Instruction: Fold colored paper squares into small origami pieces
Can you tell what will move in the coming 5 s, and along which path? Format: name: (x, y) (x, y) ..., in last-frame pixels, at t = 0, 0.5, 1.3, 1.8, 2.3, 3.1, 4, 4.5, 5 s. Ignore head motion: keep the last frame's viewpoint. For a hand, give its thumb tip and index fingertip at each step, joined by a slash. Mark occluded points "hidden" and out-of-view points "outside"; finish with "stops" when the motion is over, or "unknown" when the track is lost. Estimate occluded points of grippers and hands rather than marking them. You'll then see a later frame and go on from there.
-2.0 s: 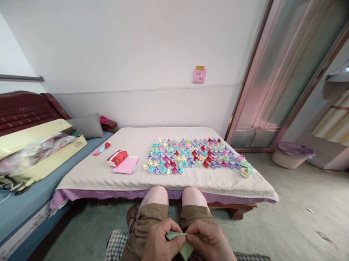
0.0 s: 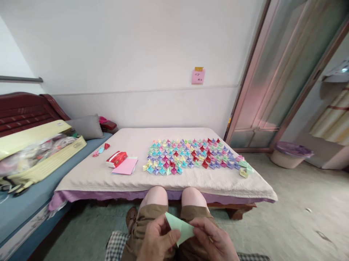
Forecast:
light green origami paper: (180, 229) (181, 231) (181, 234) (182, 232) (186, 241) (185, 235) (185, 243) (182, 244) (180, 242)
left hand: (180, 227)/(179, 229) (182, 237)/(185, 240) (179, 236)/(182, 243) (181, 237)/(181, 245) (184, 239)/(181, 240) (184, 238)/(178, 224) (185, 234)/(179, 235) (181, 229)/(177, 237) (178, 222)/(171, 215)
right hand: (193, 227)/(189, 230) (192, 235)/(188, 232) (189, 240)/(189, 244) (186, 236)/(189, 242) (191, 241)/(191, 245) (188, 235)/(194, 236) (186, 238)/(187, 247) (182, 241)/(183, 246) (183, 238)/(187, 238)

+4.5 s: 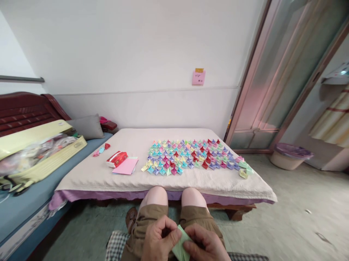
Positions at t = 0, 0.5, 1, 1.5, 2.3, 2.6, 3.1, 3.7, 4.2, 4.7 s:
light green origami paper: (182, 243) (180, 241) (184, 230) (184, 231) (185, 233) (185, 233) (185, 232) (186, 231) (186, 230) (182, 233)
left hand: (181, 228)/(177, 237) (178, 222)/(171, 215) (181, 230)/(174, 214) (182, 237)/(180, 233) (179, 236)/(184, 241) (179, 238)/(186, 245) (178, 241)/(184, 242) (178, 239)/(184, 245) (184, 233)/(177, 225) (186, 232)/(181, 238)
right hand: (182, 241)/(183, 245) (183, 238)/(187, 238) (186, 240)/(191, 233) (186, 245)/(187, 229) (190, 234)/(193, 241) (191, 237)/(193, 241) (195, 240)/(192, 243) (187, 234)/(196, 230) (190, 230)/(197, 230) (186, 234)/(195, 236)

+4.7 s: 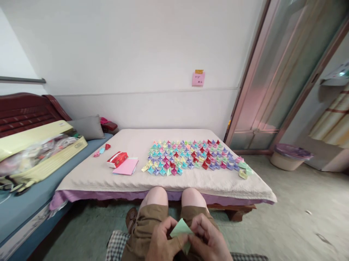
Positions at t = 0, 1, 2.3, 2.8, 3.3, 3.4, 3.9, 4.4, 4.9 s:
light green origami paper: (182, 232) (182, 228) (187, 240) (185, 234) (184, 233) (185, 234) (183, 236) (181, 237) (185, 240)
left hand: (186, 231)/(181, 237) (178, 222)/(177, 211) (181, 230)/(182, 238) (183, 229)/(182, 229) (184, 233)/(183, 240) (186, 234)/(184, 242) (185, 234)/(186, 243) (188, 237)/(187, 245) (180, 224)/(177, 242)
right hand: (186, 233)/(195, 235) (198, 227)/(194, 211) (194, 236)/(191, 240) (193, 245)/(186, 251) (196, 247)/(196, 250) (195, 241)/(194, 238) (189, 238)/(192, 250) (188, 237)/(195, 253) (189, 234)/(199, 248)

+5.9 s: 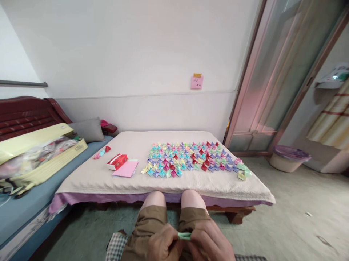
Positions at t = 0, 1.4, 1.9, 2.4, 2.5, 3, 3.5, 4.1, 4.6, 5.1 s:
light green origami paper: (184, 236) (187, 247) (187, 247) (185, 236) stops
left hand: (182, 239)/(179, 246) (186, 243)/(179, 243) (187, 248)/(176, 251) (188, 241)/(183, 230) (186, 237)/(185, 238) (186, 237)/(179, 234) (188, 241)/(183, 241) (183, 243)/(184, 248) (183, 237)/(180, 236) (184, 234)/(180, 236)
right hand: (192, 237)/(191, 243) (190, 242)/(191, 247) (185, 243)/(191, 250) (186, 237)/(189, 232) (185, 239)/(189, 234) (187, 235)/(192, 232) (185, 240)/(190, 243) (190, 244)/(190, 247) (192, 242)/(187, 246) (187, 237)/(191, 245)

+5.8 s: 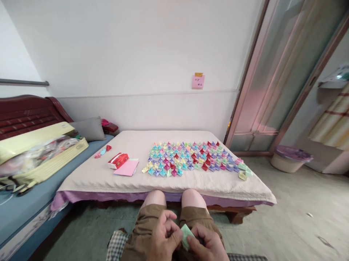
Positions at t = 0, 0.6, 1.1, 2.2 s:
light green origami paper: (187, 236) (186, 231) (184, 225) (185, 236)
left hand: (183, 227)/(176, 220) (183, 228)/(178, 217) (180, 226)/(178, 236) (187, 235)/(183, 238)
right hand: (184, 233)/(196, 247) (187, 229)/(196, 244) (200, 231)/(193, 225) (185, 233)/(191, 240)

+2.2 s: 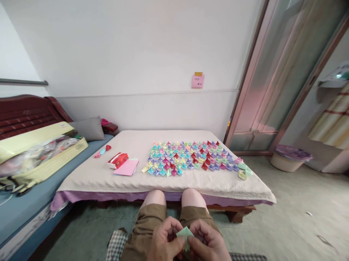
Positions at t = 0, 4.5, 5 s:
left hand: (187, 235)/(183, 237) (187, 236)/(185, 246) (189, 237)/(184, 249)

